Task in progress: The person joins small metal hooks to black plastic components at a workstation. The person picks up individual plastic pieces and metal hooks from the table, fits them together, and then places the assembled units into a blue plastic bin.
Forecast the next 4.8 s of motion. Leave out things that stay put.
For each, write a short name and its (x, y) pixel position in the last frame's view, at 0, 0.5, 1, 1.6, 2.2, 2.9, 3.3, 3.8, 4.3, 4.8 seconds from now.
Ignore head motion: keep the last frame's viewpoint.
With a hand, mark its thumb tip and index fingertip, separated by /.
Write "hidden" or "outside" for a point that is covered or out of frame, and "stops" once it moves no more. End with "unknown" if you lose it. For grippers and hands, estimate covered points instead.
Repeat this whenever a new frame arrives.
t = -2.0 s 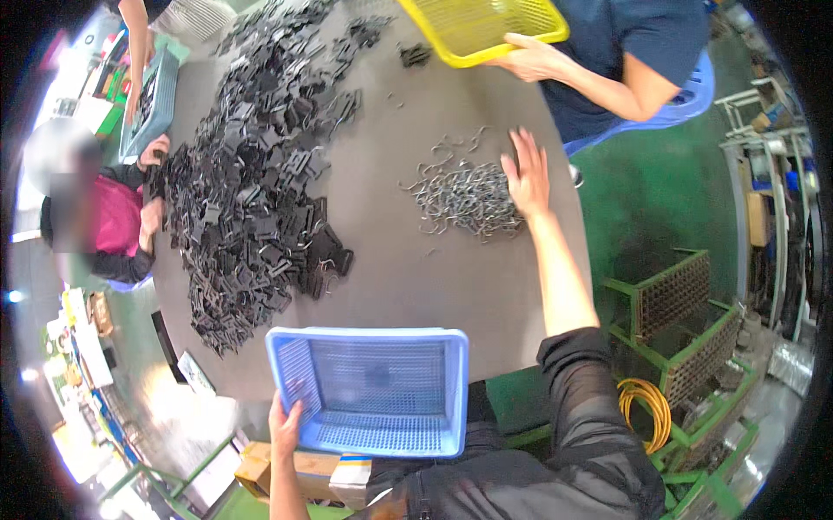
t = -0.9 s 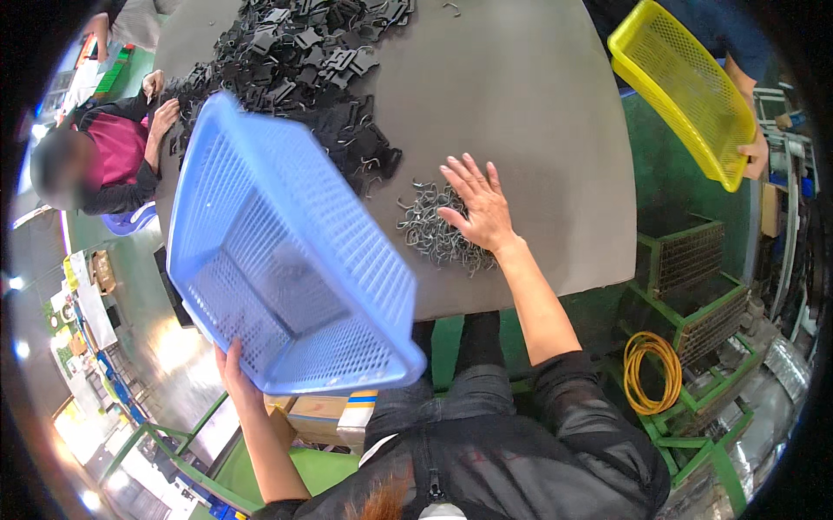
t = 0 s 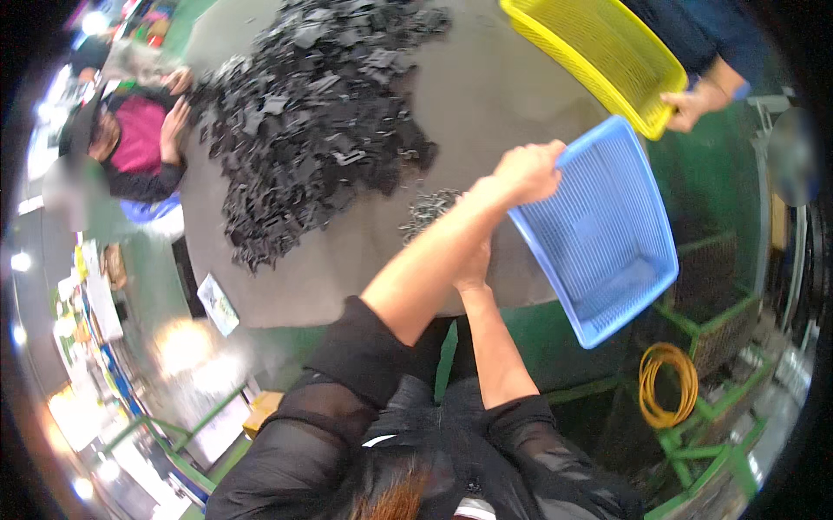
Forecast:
pile of metal hooks: (429, 214) (429, 214) (429, 214) (429, 214) (429, 214) (432, 235) (398, 244) (342, 255) (234, 255) (215, 268)
light blue pouch with loop: (217, 304) (217, 304) (217, 304) (217, 304) (217, 304) (217, 304) (217, 304) (217, 304) (217, 304) (220, 345)
large heap of black plastic pieces: (312, 117) (312, 117) (309, 109) (307, 96) (316, 81) stops
left hand: (558, 173)/(558, 151) (281, 259)/(230, 253) (290, 236)/(242, 213) (291, 174)/(244, 157) (279, 174)/(235, 146) (403, 199)/(389, 168) (398, 178)/(398, 151) (349, 252)/(353, 227) (220, 262)/(212, 247) (209, 318)/(213, 321)
right hand: (438, 234)/(462, 201) (340, 258)/(325, 210) (316, 229)/(319, 178) (319, 167)/(325, 108) (332, 141)/(335, 96) (447, 208)/(460, 183) (440, 246)/(462, 221) (344, 250)/(360, 226) (239, 263)/(238, 234) (220, 286)/(208, 267)

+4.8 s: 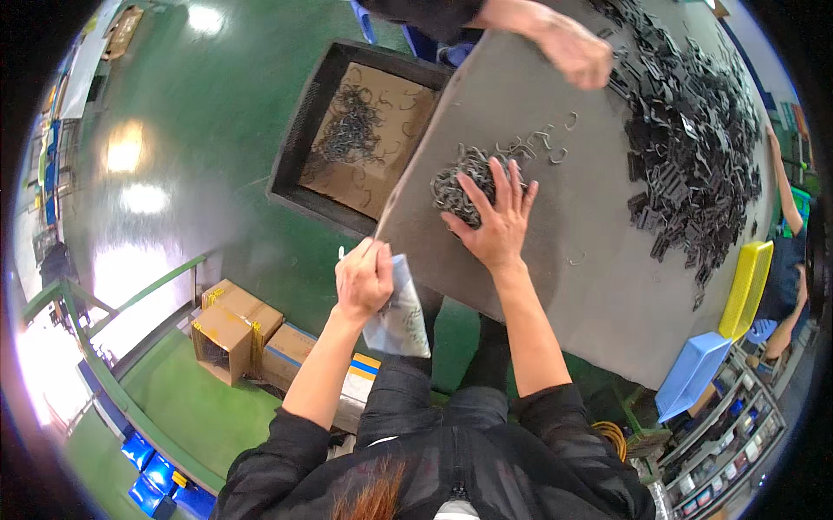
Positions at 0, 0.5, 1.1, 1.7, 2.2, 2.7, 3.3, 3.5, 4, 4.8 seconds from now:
pile of metal hooks: (471, 186) (356, 133) stops
light blue pouch with loop: (396, 312) (365, 341) (368, 348) (395, 359) (362, 350) (610, 370) (656, 358) stops
left hand: (384, 247)/(383, 254) (336, 286)/(340, 297) (342, 284)/(343, 294) (385, 288)/(381, 297) (348, 274)/(343, 291) (650, 315)/(627, 314) (667, 295)/(664, 291) (687, 282)/(691, 272) (659, 268)/(662, 264) (669, 245)/(676, 239)
right hand: (447, 214)/(462, 176) (405, 128)/(412, 100) (423, 162)/(448, 127) (509, 233)/(553, 218) (454, 241)/(483, 200) (655, 392)/(668, 389) (643, 348)/(668, 335) (659, 338)/(673, 331) (667, 268)/(671, 264) (674, 303)/(673, 301)

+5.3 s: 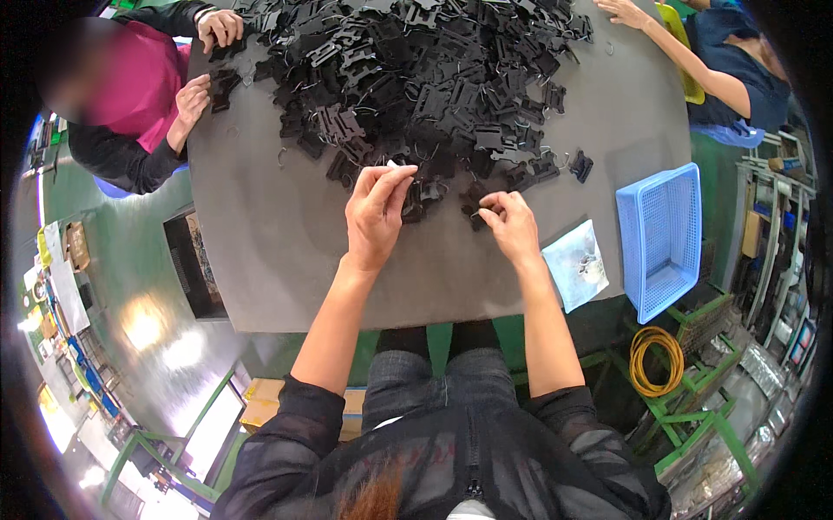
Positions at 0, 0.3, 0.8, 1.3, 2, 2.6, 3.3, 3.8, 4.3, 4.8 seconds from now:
left hand: (408, 179)/(410, 169) (395, 182)/(394, 173) (369, 202)/(367, 193) (378, 225)/(382, 217) (384, 193)/(370, 195) (371, 207)/(369, 200) (379, 196)/(373, 185) (370, 190)/(365, 197) (341, 220)/(341, 235) (361, 204)/(369, 192)
right hand: (483, 212)/(486, 203) (445, 191)/(438, 179) (436, 223)/(438, 212) (458, 210)/(463, 205) (455, 216)/(459, 209) (445, 211)/(448, 209) (404, 223)/(414, 221) (443, 218)/(447, 229) (365, 204)/(372, 193) (376, 199)/(374, 201)

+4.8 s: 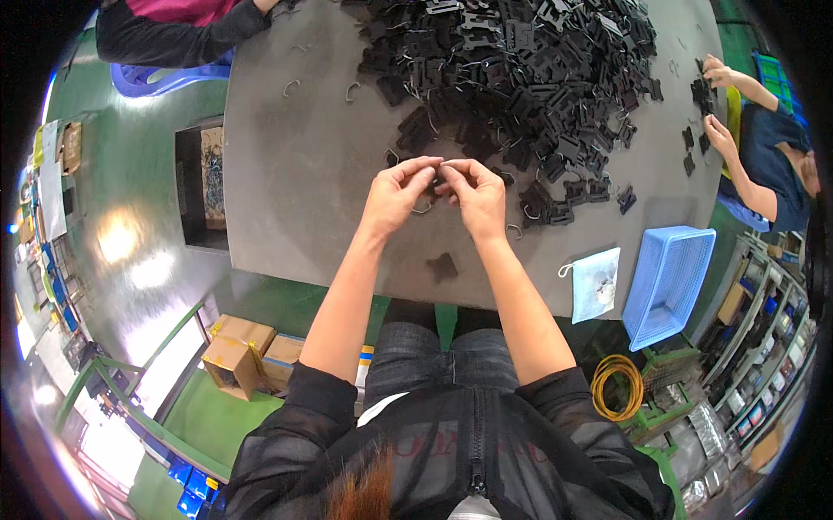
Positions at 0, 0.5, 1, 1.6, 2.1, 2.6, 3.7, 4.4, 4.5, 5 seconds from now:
bunch of black plastic pieces with hooks: hidden hidden (410, 177) (388, 186) (388, 186) (388, 186) (388, 186) (390, 173) (391, 170) (390, 186)
left hand: (431, 168)/(437, 157) (409, 187)/(420, 168) (400, 185)/(399, 161) (466, 197)/(467, 181) (422, 184)/(424, 176) (419, 190)/(427, 178) (479, 225)/(490, 212) (414, 134)/(396, 115) (396, 131)/(382, 119) (396, 201)/(380, 184)
right hand: (447, 168)/(442, 169) (448, 144)/(449, 141) (464, 177)/(468, 172) (483, 203)/(470, 193) (469, 188)/(475, 163) (465, 213)/(470, 196) (484, 207)/(490, 202) (478, 190)/(493, 162) (448, 185)/(457, 148) (443, 200)/(457, 171)

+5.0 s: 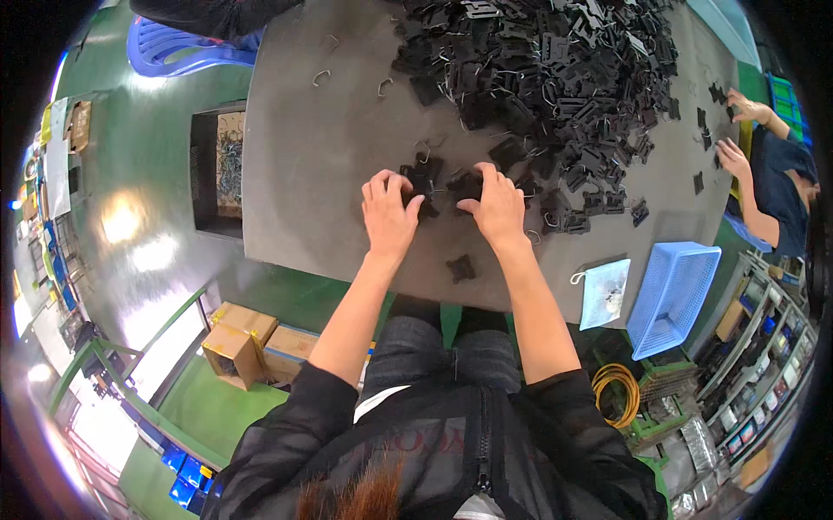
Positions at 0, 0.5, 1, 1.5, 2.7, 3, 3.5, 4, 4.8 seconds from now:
handful of black plastic pieces: (469, 187) (499, 202) (689, 300) (667, 304) (667, 304) (667, 304) (667, 304) hidden hidden
small stack of black plastic pieces: hidden hidden hidden hidden (551, 234) (560, 227) (564, 215) (660, 298) (660, 298)
left hand: (420, 199)/(405, 181) (422, 189)/(412, 185) (530, 211)/(526, 190) (542, 205)/(541, 174) (574, 206)/(581, 228) (582, 209)/(588, 217) (588, 213)/(584, 219) (669, 279)/(669, 260) (514, 216)/(513, 190)
right hand: (465, 201)/(481, 174) (496, 201)/(499, 198) (687, 298)/(691, 299) (620, 238)/(623, 228) (630, 225)/(630, 225) (615, 236)/(617, 235) (613, 242)/(618, 234) (658, 306)/(650, 301) (544, 196)/(545, 190)

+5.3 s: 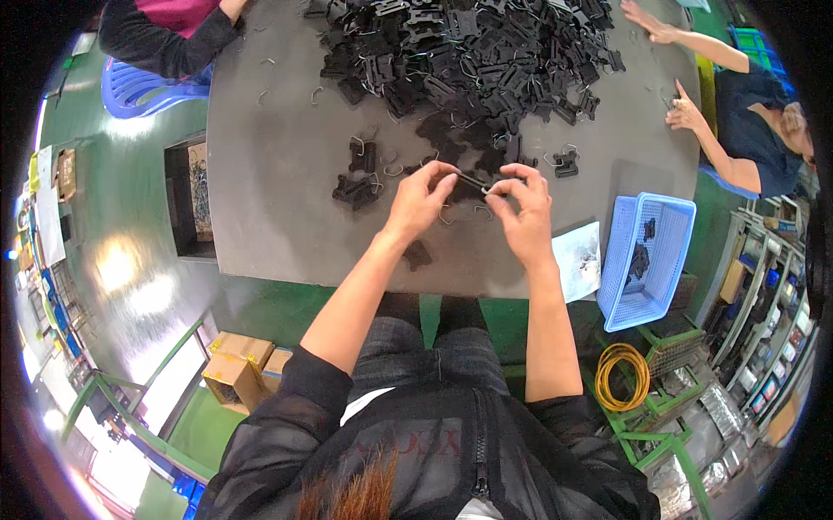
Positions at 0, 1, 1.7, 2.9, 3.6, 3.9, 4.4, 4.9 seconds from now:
small stack of black plastic pieces: hidden hidden hidden (455, 146) (451, 169) (454, 181) (527, 175) (530, 184)
small stack of black plastic pieces: (565, 164) (565, 164) (565, 164) (566, 166) (529, 136) (515, 142) (577, 199) (587, 206)
left hand: (454, 177)/(453, 172) (514, 176)/(515, 168) (439, 162)/(446, 158) (492, 176)/(480, 146) (462, 163)/(456, 158) (453, 176)/(455, 174) (526, 172)/(526, 174) (526, 181)/(528, 184)
right hand: (492, 197)/(497, 193) (557, 212)/(551, 211) (503, 138)/(506, 135) (566, 172)/(574, 155) (519, 148)/(535, 126) (505, 151)/(517, 137) (572, 196)/(573, 197) (588, 201)/(580, 199)

